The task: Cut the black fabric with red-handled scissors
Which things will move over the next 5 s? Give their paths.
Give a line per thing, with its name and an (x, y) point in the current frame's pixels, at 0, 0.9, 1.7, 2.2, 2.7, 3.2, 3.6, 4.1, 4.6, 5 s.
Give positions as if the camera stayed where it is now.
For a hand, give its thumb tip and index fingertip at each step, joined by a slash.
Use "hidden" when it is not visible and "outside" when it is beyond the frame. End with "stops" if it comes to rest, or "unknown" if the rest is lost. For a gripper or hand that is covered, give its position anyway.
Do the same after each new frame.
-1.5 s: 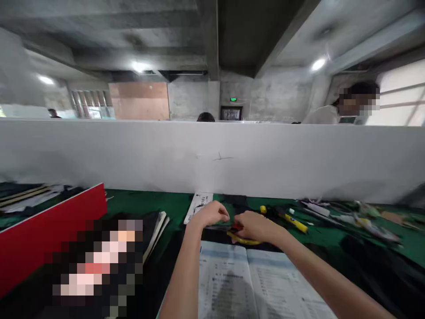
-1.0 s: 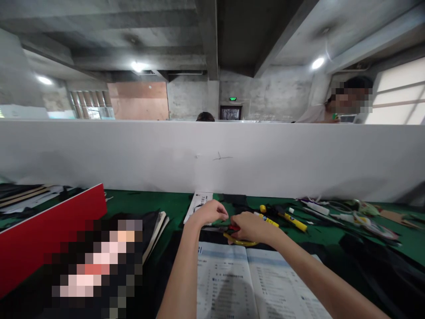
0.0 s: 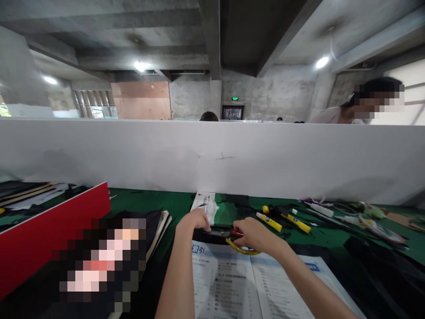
left hand: (212, 227)/(209, 226) (214, 223)/(211, 223) (214, 221)/(211, 221) (212, 219)/(210, 218) (217, 220)/(213, 220) (218, 220)/(215, 221) (211, 226)/(208, 226) (211, 225)/(208, 225) (209, 222)/(207, 224) (208, 217)/(204, 216)

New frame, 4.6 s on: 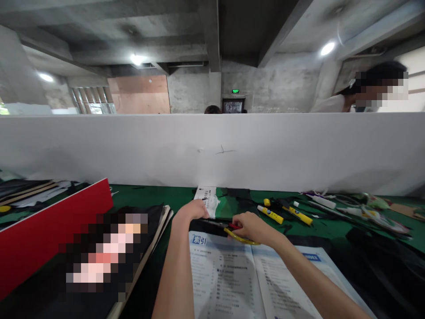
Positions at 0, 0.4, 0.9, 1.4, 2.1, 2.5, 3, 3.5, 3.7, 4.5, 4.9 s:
red and yellow handled scissors: (229, 227) (228, 228) (230, 218) (245, 211) (245, 203) (259, 198) (261, 197) (265, 199) (264, 200) (232, 222) (227, 228)
black fabric sheet: (207, 228) (207, 226) (208, 228) (216, 229) (257, 235) (257, 235) (268, 234) (228, 231) (223, 232) (180, 229) (178, 229)
left hand: (210, 215)/(208, 218) (209, 211)/(205, 210) (202, 201)/(199, 200) (208, 210)/(205, 207) (238, 219)/(234, 219) (247, 234)/(243, 226) (246, 228)/(243, 227) (205, 226)/(202, 225) (196, 224)/(192, 223) (180, 221)/(177, 223) (180, 221)/(178, 222)
right hand: (229, 233)/(236, 231) (227, 236)/(237, 235) (233, 224)/(239, 220) (243, 214)/(250, 213) (241, 204)/(239, 209) (256, 197)/(253, 202) (259, 198)/(256, 203) (261, 198)/(259, 206) (260, 199)/(259, 207) (233, 229)/(236, 221) (230, 235)/(233, 228)

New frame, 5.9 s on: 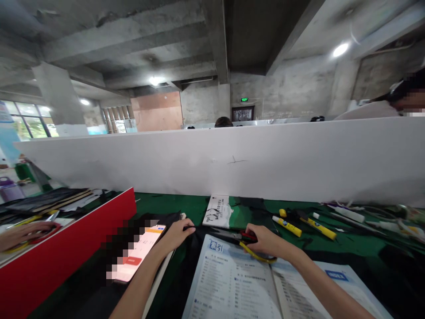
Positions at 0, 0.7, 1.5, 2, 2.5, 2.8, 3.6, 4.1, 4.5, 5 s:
red and yellow handled scissors: (242, 237) (244, 232) (301, 240) (286, 243) (275, 243) (275, 243) (273, 233) (236, 235) stops
right hand: (244, 244)/(246, 239) (244, 237)/(248, 235) (302, 250)/(299, 241) (289, 253)/(286, 242) (280, 252)/(277, 242) (278, 252)/(278, 245) (272, 244)/(275, 233) (235, 243)/(241, 235) stops

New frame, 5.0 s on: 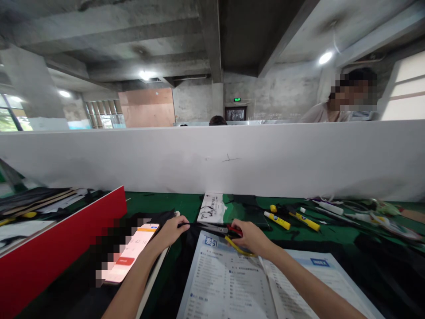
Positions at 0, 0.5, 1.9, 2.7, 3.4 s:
red and yellow handled scissors: (228, 231) (228, 233) (227, 218) (221, 227) (221, 229)
right hand: (228, 238)/(233, 233) (228, 239)/(234, 234) (227, 225)/(235, 221) (221, 236)/(225, 229) (220, 236)/(226, 232)

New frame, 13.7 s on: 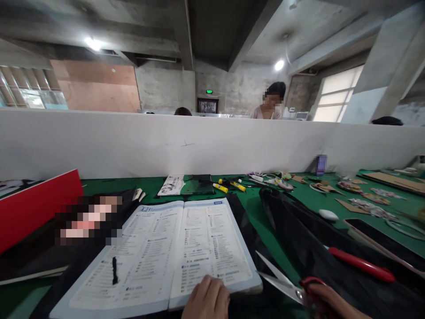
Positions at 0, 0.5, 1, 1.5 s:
black fabric sheet: (244, 226) (247, 229) (249, 232) (250, 235)

